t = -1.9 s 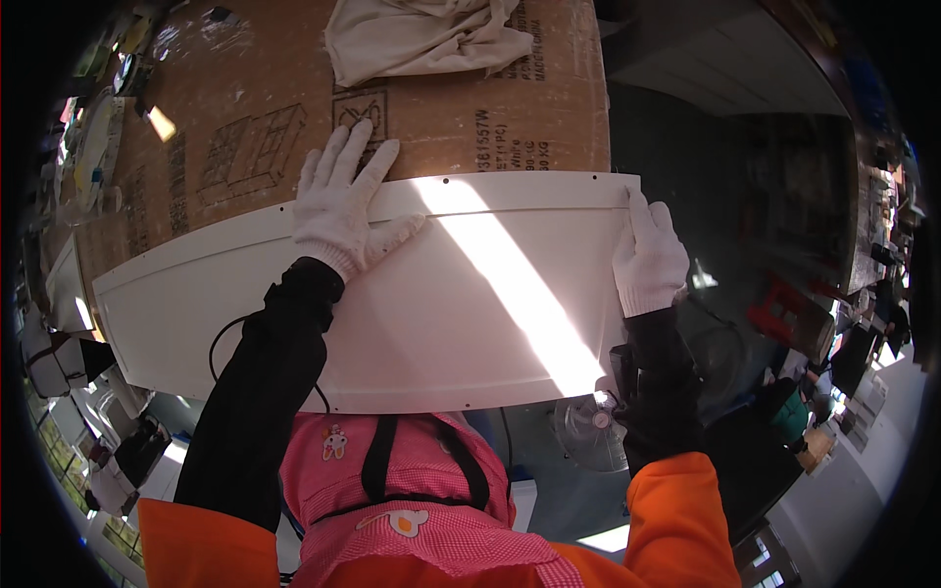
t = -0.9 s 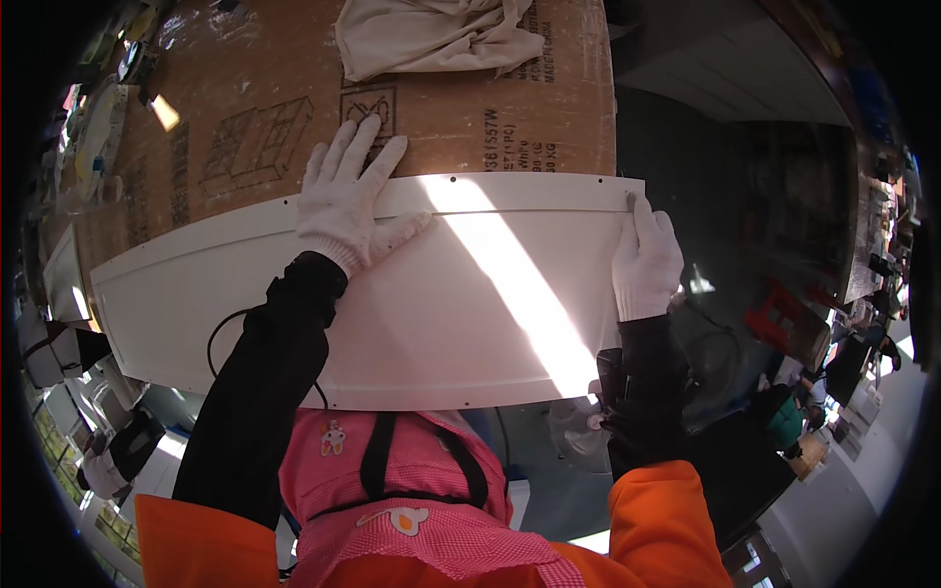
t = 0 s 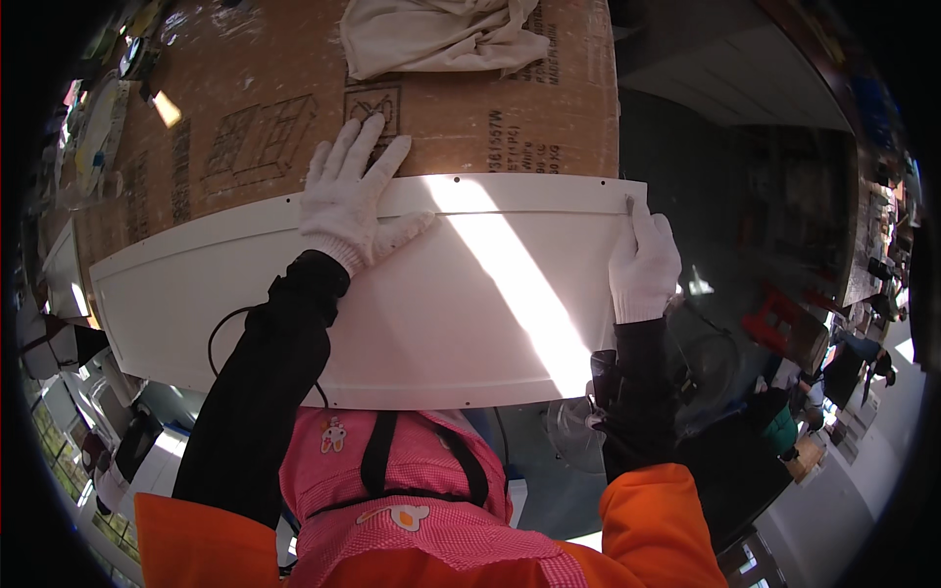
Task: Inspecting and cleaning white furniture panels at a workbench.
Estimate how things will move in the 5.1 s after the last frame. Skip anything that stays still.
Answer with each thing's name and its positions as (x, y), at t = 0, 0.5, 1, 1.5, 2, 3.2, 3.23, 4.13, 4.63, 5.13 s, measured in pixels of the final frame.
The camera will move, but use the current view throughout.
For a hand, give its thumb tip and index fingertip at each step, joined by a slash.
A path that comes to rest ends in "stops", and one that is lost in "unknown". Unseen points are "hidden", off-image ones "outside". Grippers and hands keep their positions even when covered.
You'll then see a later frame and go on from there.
small thin gray scraper blade: (629, 204) (625, 204) (662, 193) (602, 223) (600, 244) (616, 338) (616, 348) (625, 256) (630, 248) (636, 235)
right hand: (629, 227)/(632, 196) (626, 224)/(630, 195) (654, 206)/(658, 185) (618, 238)/(620, 206) (615, 264)/(614, 231) (606, 347)/(617, 335) (604, 356)/(615, 345) (616, 260)/(629, 244) (621, 254)/(633, 231) (625, 252)/(637, 232)

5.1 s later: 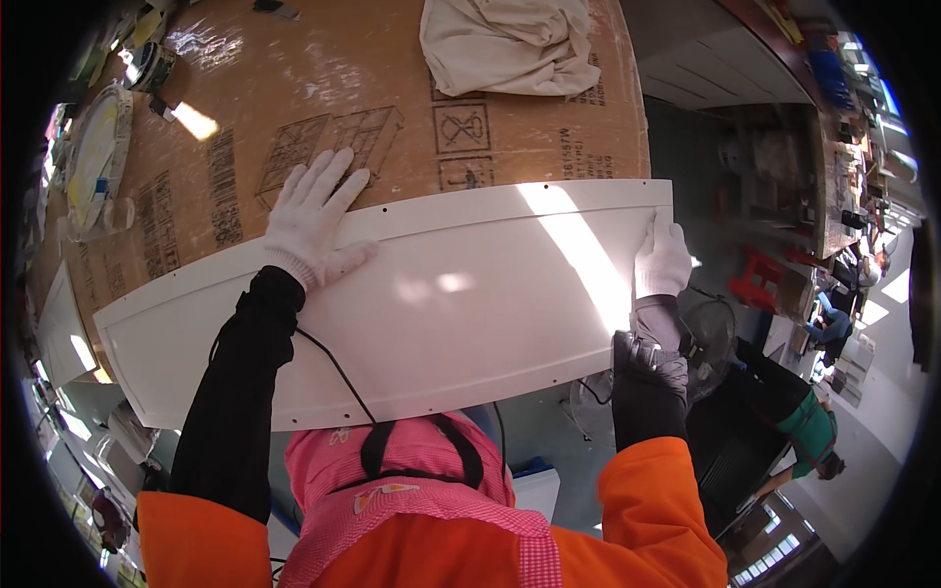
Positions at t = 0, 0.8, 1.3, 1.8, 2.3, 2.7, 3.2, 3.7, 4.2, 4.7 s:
small thin gray scraper blade: (654, 219) (655, 216) (653, 233) (652, 241) (649, 325) (646, 296) (646, 254) (646, 233) stops
right hand: (647, 234)/(654, 216) (645, 228)/(652, 208) (650, 253)/(662, 236) (649, 260)/(658, 229) (639, 341)/(647, 327) (638, 311)/(647, 291) (639, 267)/(648, 244) (633, 246)/(649, 224) stops

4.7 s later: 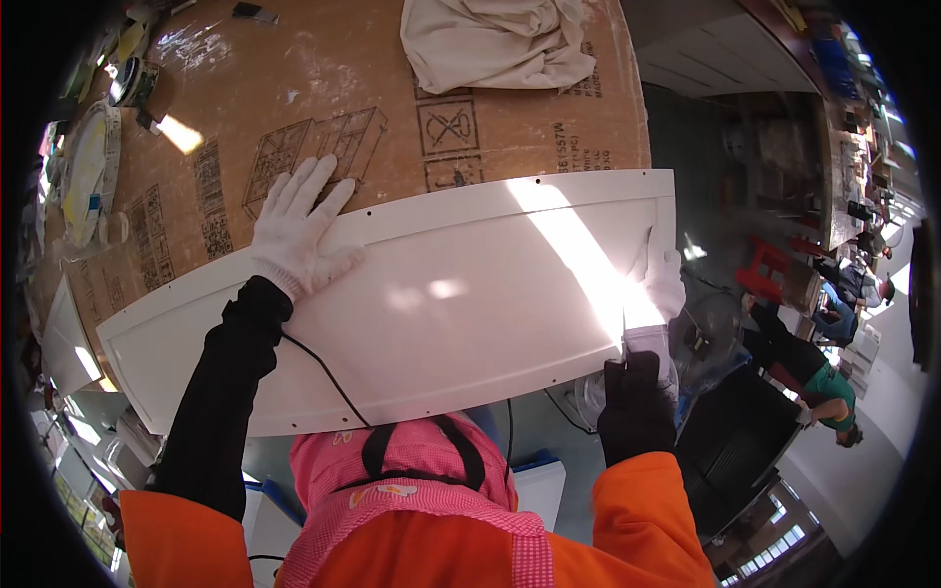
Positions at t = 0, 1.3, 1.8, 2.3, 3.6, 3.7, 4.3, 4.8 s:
small thin gray scraper blade: (648, 237) (621, 188) (602, 193) (584, 197) (582, 194) (578, 195) (441, 192) hidden
right hand: (641, 250)/(654, 223) (541, 215)/(549, 189) (586, 225)/(589, 215) (579, 227)/(579, 213) (574, 225)/(575, 211) (582, 225)/(582, 211) (493, 210)/(491, 190) (424, 228)/(408, 186)

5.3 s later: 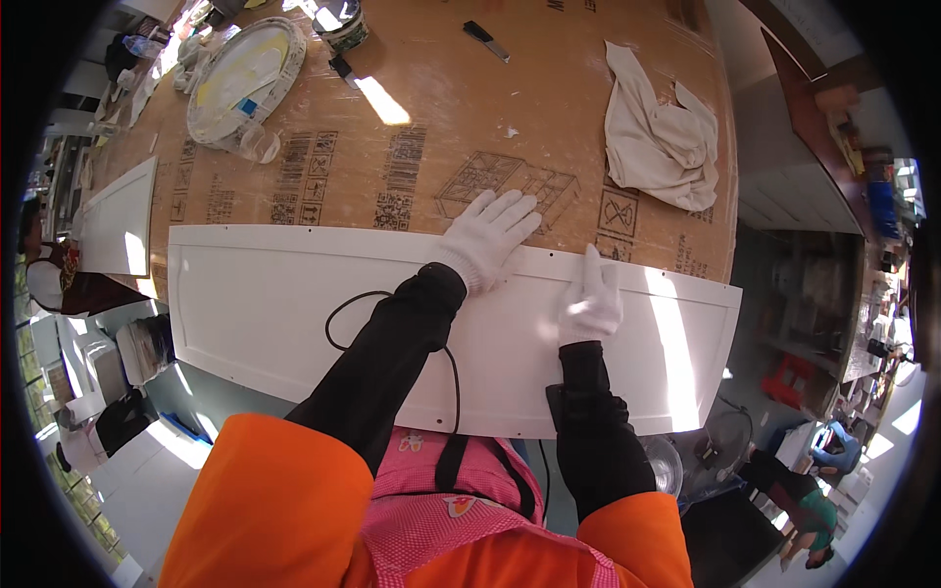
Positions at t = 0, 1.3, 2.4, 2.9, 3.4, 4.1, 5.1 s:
small thin gray scraper blade: hidden hidden (590, 259) (531, 251) (513, 243) hidden (567, 266)
left hand: (516, 253)/(534, 214) (267, 249)/(251, 209) stops
right hand: (585, 277)/(595, 252) (561, 259)/(573, 243) (569, 258)/(585, 252) (512, 256)/(529, 242) (488, 249)/(495, 229) (404, 241)/(409, 219) (550, 273)/(562, 257)

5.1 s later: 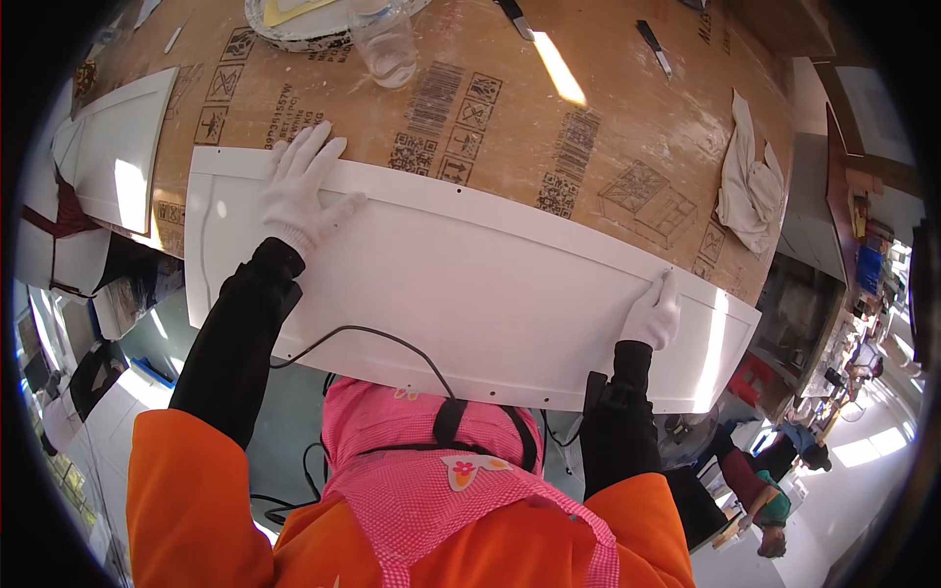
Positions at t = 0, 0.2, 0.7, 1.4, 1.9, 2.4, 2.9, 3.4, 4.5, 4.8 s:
small thin gray scraper blade: (666, 273) (553, 232) (581, 241) (541, 212) (456, 187) (471, 199) (488, 212) (505, 225) (526, 240) (565, 229)
left hand: (354, 193)/(337, 139) (349, 195)/(332, 142) (351, 194)/(336, 141) (356, 194)/(338, 141) (359, 198)/(339, 144) (361, 200)/(337, 147) (376, 198)/(351, 142) (378, 198)/(353, 142) (230, 166)/(220, 120) (220, 154)/(211, 117)
right hand: (651, 276)/(661, 264) (565, 249)/(572, 231) (577, 249)/(583, 230) (552, 230)/(562, 211) (480, 217)/(481, 188) (559, 226)/(567, 195) (531, 221)/(533, 186) (503, 232)/(502, 206) (515, 254)/(533, 239) (548, 238)/(566, 224)

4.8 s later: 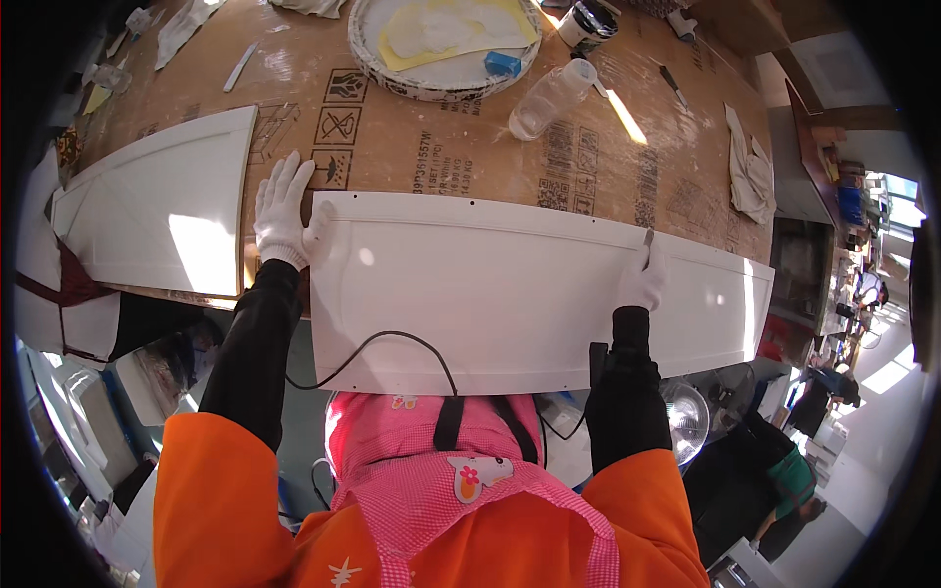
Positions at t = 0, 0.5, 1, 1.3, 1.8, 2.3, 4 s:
small thin gray scraper blade: (648, 238) (531, 208) (406, 203) (458, 210) (593, 220) (618, 228) (430, 216)
right hand: (639, 247)/(647, 235) (537, 231)/(543, 206) (424, 230)/(426, 200) (455, 239)/(465, 206) (570, 227)/(585, 207) (588, 229)/(599, 210) (436, 233)/(432, 209)

